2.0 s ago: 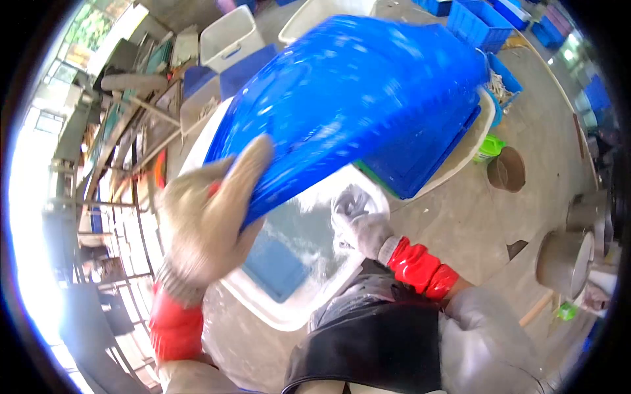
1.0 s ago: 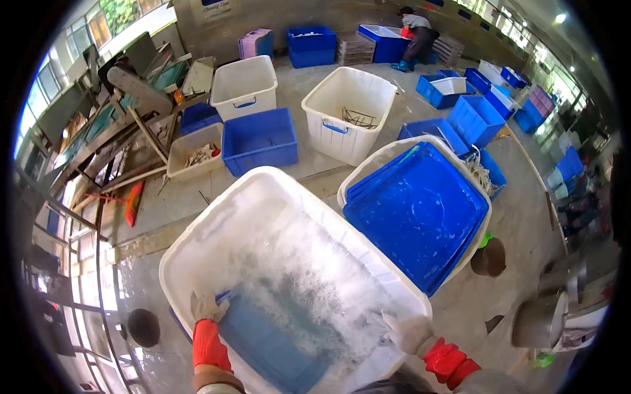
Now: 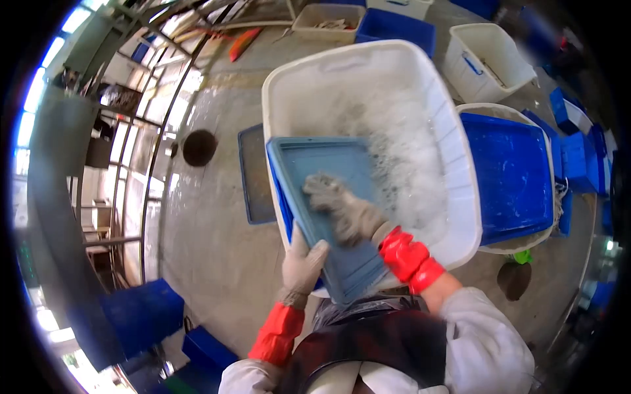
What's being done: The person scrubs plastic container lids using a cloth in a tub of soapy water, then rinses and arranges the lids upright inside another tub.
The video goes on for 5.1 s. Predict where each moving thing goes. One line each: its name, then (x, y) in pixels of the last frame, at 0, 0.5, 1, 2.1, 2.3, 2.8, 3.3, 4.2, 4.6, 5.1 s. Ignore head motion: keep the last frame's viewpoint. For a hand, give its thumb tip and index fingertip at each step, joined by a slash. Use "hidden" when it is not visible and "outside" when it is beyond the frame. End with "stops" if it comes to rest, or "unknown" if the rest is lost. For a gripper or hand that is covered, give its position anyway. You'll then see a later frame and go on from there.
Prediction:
light blue plastic lid: (335, 212) (318, 200) (272, 249) (330, 199) (318, 209) (330, 195) (280, 228) (530, 188) (508, 167) (508, 167)
dark blue plastic lid: (283, 207) (283, 207) (283, 207) (283, 207) (283, 207) (283, 207) (283, 207) (283, 207) (283, 207) (347, 195)
grey cleaning cloth: (328, 197) (309, 234) (291, 167) (349, 228) (298, 214) (343, 227) (343, 171) (426, 233) (441, 228) (433, 229)
left hand: (321, 242)/(296, 216) (279, 227)/(275, 215) (243, 304)/(223, 285) (283, 236)/(292, 220) (271, 249)/(288, 243) (287, 210)/(296, 217) (227, 257)/(232, 254) (516, 180)/(537, 182) (436, 117)/(444, 94) (308, 149)/(302, 135)
right hand: (337, 214)/(330, 194) (308, 253)/(311, 252) (287, 175)/(282, 162) (345, 255)/(338, 231) (310, 248)/(299, 223) (331, 245)/(326, 234) (344, 196)/(343, 185) (422, 236)/(431, 214) (429, 240)/(440, 218) (430, 249)/(438, 222)

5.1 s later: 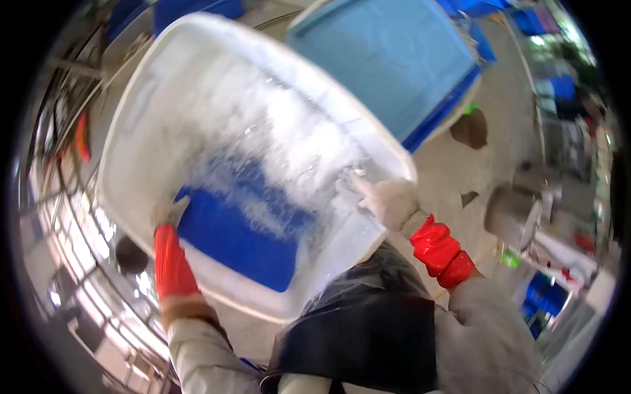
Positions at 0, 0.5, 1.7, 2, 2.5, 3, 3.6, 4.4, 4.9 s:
dark blue plastic lid: (246, 227) (239, 242) (220, 340) (226, 350) (282, 380) (225, 246) (214, 244) (224, 345) (253, 389)
grey cleaning cloth: (353, 183) (340, 196) (154, 244) (289, 195) (365, 169) (245, 224) (251, 232) (305, 233) (343, 198)
left hand: (187, 201)/(174, 191) (242, 254)/(218, 245) (246, 377)/(229, 359) outside/(244, 393) outside (253, 264)/(258, 246) (232, 277)/(240, 269) (257, 387)/(248, 379) outside/(253, 392)
right hand: (364, 204)/(353, 172) (330, 214)/(313, 193) (162, 273)/(149, 268) (281, 221)/(264, 219) (370, 191)/(356, 177) (271, 280)/(243, 271) (245, 273)/(241, 266) (317, 255)/(308, 243) (369, 236)/(362, 232)

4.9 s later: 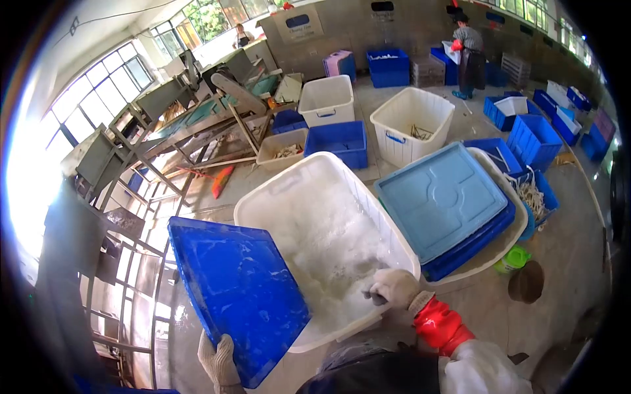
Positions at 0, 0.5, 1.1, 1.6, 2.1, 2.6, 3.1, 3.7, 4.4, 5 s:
light blue plastic lid: (441, 200) (441, 200) (441, 200) (441, 200) (441, 200) (441, 200) (402, 172) (434, 158) (427, 147) (409, 162)
dark blue plastic lid: (242, 291) (231, 311) (312, 217) (467, 212) (453, 200) (431, 224) (445, 209) (466, 194) (459, 181) (453, 185)
grey cleaning cloth: (375, 290) (365, 254) (395, 290) stops
stack of blue and green lids: (473, 246) (473, 246) (473, 246) (473, 246) (473, 246) (473, 246) (471, 183) (435, 159) (454, 139) (403, 157)
left hand: (223, 335)/(222, 326) (221, 357)/(215, 343) (295, 303)/(278, 271) (414, 216)/(423, 202) (396, 202)/(395, 196) (383, 219)/(362, 230) (379, 219)/(367, 230) (418, 201)/(405, 207) (403, 172)/(395, 181) (403, 176)/(392, 180)
right hand: (373, 293)/(371, 294) (390, 245)/(387, 236) (485, 310)/(487, 305) (503, 304)/(503, 299) (514, 270)/(513, 264) (514, 201)/(516, 196) (496, 190)/(495, 194) (501, 162)/(499, 162) (487, 145)/(486, 135) (416, 158)/(416, 163)

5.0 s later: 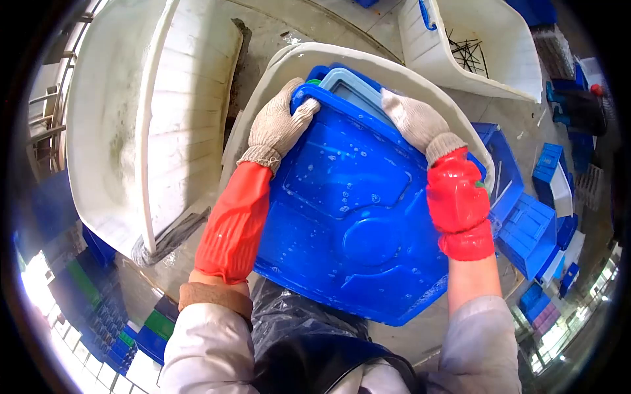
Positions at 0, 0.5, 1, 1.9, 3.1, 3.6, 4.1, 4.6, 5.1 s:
light blue plastic lid: (355, 91) (354, 96) (393, 120) hidden hidden hidden hidden hidden hidden
dark blue plastic lid: (365, 217) (359, 219) (375, 222) (395, 199) (371, 228) (366, 212) (363, 217) (349, 217) (348, 222)
stack of blue and green lids: (350, 73) (353, 78) (420, 125) (373, 130) (305, 301) (307, 294) (324, 269) (311, 270) hidden
left hand: (316, 103)/(302, 85) (320, 109)/(309, 91) (314, 112)/(306, 96) (309, 98)/(287, 82) (275, 172)/(261, 142) (279, 179)/(260, 156) (281, 148)/(264, 134) (271, 167)/(280, 144) (265, 167)/(257, 143)
right hand: (384, 97)/(385, 97) (383, 108)/(385, 104) (482, 192)/(489, 175) (470, 197)/(478, 194) (451, 232)/(461, 225) (441, 224)/(452, 225) (441, 231)/(458, 228) (446, 248)/(453, 241) (446, 241)/(449, 236)

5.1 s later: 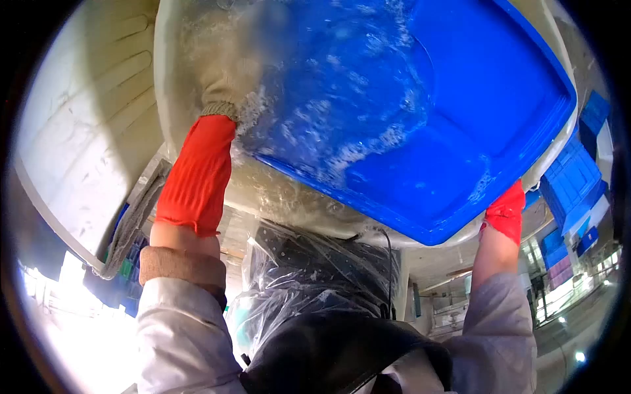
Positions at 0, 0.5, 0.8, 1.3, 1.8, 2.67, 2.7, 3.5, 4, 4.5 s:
light blue plastic lid: hidden hidden hidden (77, 152) (110, 266) (160, 107) (159, 109) (97, 151) stops
dark blue plastic lid: (404, 108) (423, 127) (424, 179) hidden (94, 234) (150, 90) (148, 91) hidden hidden hidden
stack of blue and green lids: hidden hidden hidden (372, 258) (299, 139) (298, 73) (301, 68) (343, 29) outside (359, 101)
stack of grey, blue and green lids: hidden hidden hidden (481, 170) (481, 170) (481, 170) (481, 170) (461, 155) (480, 149) (434, 130)
left hand: (251, 38)/(230, 3) (261, 57)/(239, 32) (265, 95)/(240, 57) unknown
right hand: (513, 154)/(514, 148) (504, 194)/(510, 181) (484, 232)/(494, 214) (397, 261)/(498, 169) (394, 87)/(491, 54) (388, 53)/(496, 50) (390, 43)/(494, 41) (487, 185)/(524, 176) (488, 147)/(506, 91) (488, 181)/(508, 166)

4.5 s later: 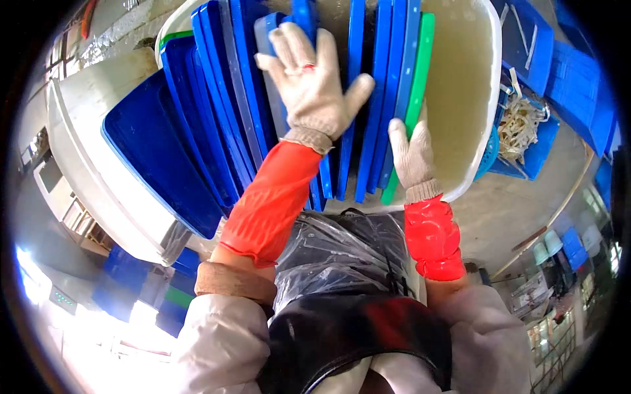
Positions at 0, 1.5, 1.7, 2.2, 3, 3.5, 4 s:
stack of grey, blue and green lids: (365, 103) (365, 110) (384, 111) (370, 113) (378, 118) (379, 119) (378, 113)
left hand: (365, 81)/(325, 34) (345, 95)/(277, 52) (357, 95)/(306, 58) (369, 105)/(325, 74) (382, 103)/(336, 68) (379, 102)/(337, 73) (350, 100)/(319, 79)
right hand: (397, 117)/(425, 95) (343, 3)/outside (433, 71)/(446, 57) (388, 58)/(412, 43) (391, 74)/(423, 50) (415, 109)/(432, 82) (374, 104)/(406, 87)

